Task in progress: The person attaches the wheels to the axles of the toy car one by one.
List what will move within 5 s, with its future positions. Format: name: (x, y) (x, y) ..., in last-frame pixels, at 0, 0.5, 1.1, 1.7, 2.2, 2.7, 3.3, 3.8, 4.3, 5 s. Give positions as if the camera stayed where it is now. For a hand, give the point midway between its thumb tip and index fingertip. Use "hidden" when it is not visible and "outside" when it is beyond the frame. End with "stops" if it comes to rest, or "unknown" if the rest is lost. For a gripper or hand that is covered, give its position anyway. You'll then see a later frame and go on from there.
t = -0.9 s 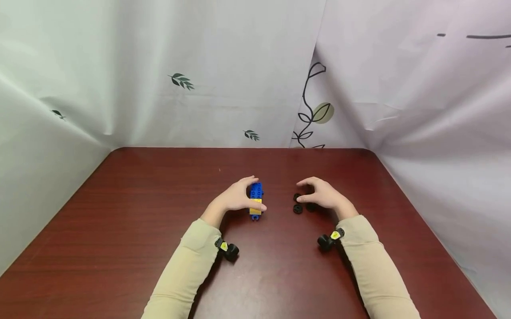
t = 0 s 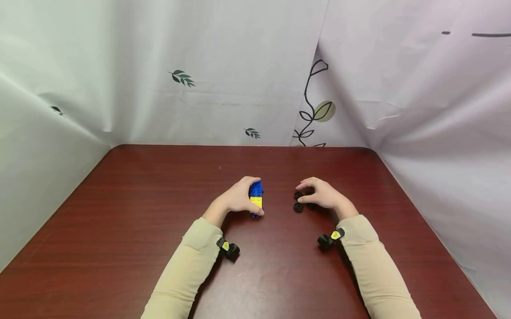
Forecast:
blue and yellow toy car body: (256, 198) (258, 193) (262, 182) (266, 185) (266, 182) (267, 181) (269, 182) stops
black toy wheel: (298, 196) (299, 197) (297, 178) (293, 177) (291, 173) (290, 173) (285, 175) (282, 176) (279, 179) (280, 181)
left hand: (258, 195) (258, 191) (261, 176) (262, 180) (261, 177) (262, 176) (264, 177) (264, 176) stops
right hand: (296, 196) (295, 200) (294, 180) (289, 178) (286, 174) (285, 174) (284, 178) (278, 177) (275, 179) (274, 177)

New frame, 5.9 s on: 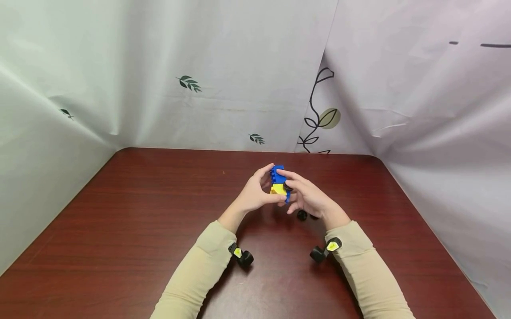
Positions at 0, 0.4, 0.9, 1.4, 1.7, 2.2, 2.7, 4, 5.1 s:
blue and yellow toy car body: (279, 184) (280, 186) (281, 187) (280, 188) (279, 186) (279, 185) (279, 183) (272, 193) (275, 194)
black toy wheel: (287, 187) (288, 189) (288, 191) (289, 191) (288, 190) (287, 190) (287, 188) (280, 195) (282, 197)
left hand: (276, 179) (277, 183) (278, 184) (277, 184) (277, 182) (276, 182) (276, 180) (268, 189) (271, 191)
right hand: (279, 176) (282, 174) (281, 177) (281, 177) (281, 176) (280, 175) (282, 172) (297, 200) (298, 219)

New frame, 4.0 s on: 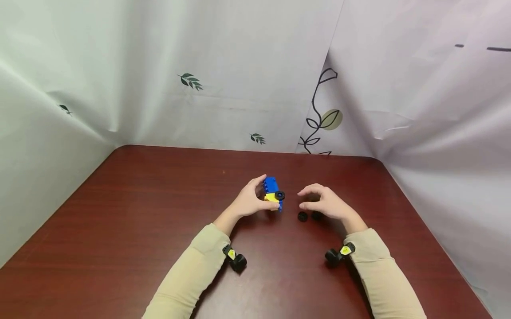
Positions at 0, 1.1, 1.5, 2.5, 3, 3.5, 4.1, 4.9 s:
blue and yellow toy car body: (272, 193) (276, 195) (275, 196) (277, 197) (279, 200) (280, 200) (283, 202) (287, 203)
black toy wheel: (280, 196) (283, 197) (283, 200) (284, 203) (286, 205) (288, 204) (289, 206) (294, 209)
black toy wheel: (303, 216) (303, 217) (303, 210) (299, 184) (298, 184) (298, 182) (290, 184) (292, 185)
left hand: (268, 190) (272, 191) (272, 194) (274, 196) (276, 197) (277, 197) (280, 198) (285, 199)
right hand: (297, 202) (299, 220) (297, 213) (293, 185) (293, 185) (293, 184) (289, 186) (289, 181)

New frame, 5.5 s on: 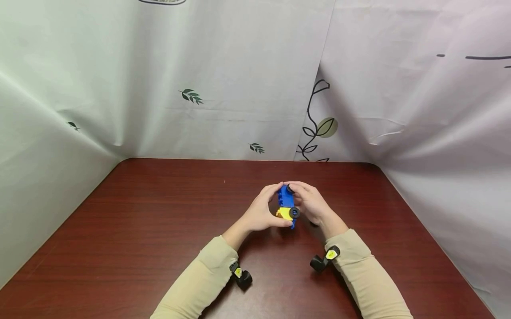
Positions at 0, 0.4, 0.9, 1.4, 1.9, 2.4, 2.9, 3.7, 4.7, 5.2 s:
blue and yellow toy car body: (287, 206) (287, 207) (287, 207) (287, 206) (285, 203) (285, 203) (286, 197) (283, 192) (277, 198) (275, 199)
left hand: (285, 203) (285, 204) (284, 204) (284, 203) (282, 199) (283, 200) (281, 198) (276, 187) (271, 194) (270, 196)
right hand: (284, 185) (285, 184) (285, 184) (286, 185) (290, 179) (286, 184) (289, 180) (285, 186) (302, 195) (310, 203)

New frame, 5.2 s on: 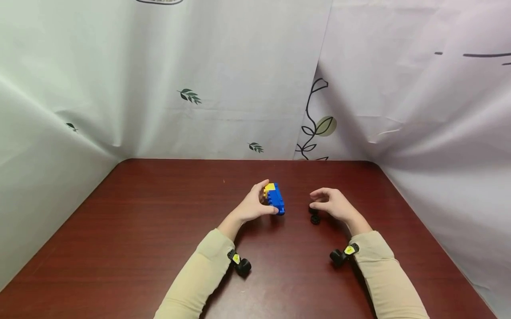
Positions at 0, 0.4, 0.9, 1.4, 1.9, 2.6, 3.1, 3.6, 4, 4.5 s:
blue and yellow toy car body: (274, 198) (276, 195) (276, 197) (275, 198) (277, 198) (282, 199) (283, 200) (283, 201) stops
black toy wheel: (313, 209) (313, 209) (313, 208) (309, 199) (305, 186) (298, 182) (291, 183) (287, 184) stops
left hand: (269, 195) (274, 194) (273, 195) (272, 197) (274, 197) (279, 197) (279, 198) (279, 199) (280, 199) (283, 199)
right hand: (309, 202) (311, 208) (307, 211) (303, 201) (299, 188) (295, 183) (290, 185) (287, 186) (285, 185) (285, 180)

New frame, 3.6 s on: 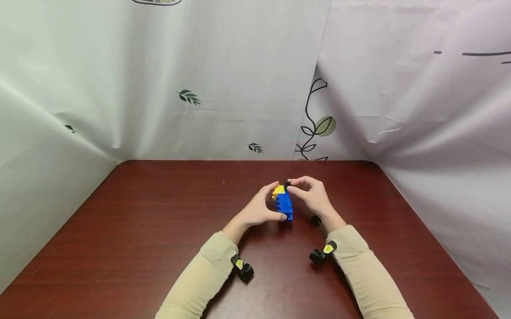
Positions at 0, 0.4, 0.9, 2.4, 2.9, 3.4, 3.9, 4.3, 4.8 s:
right hand: (287, 187) (285, 185) (285, 181) (287, 181) (291, 184) (304, 191) (312, 200) (314, 211) (312, 221)

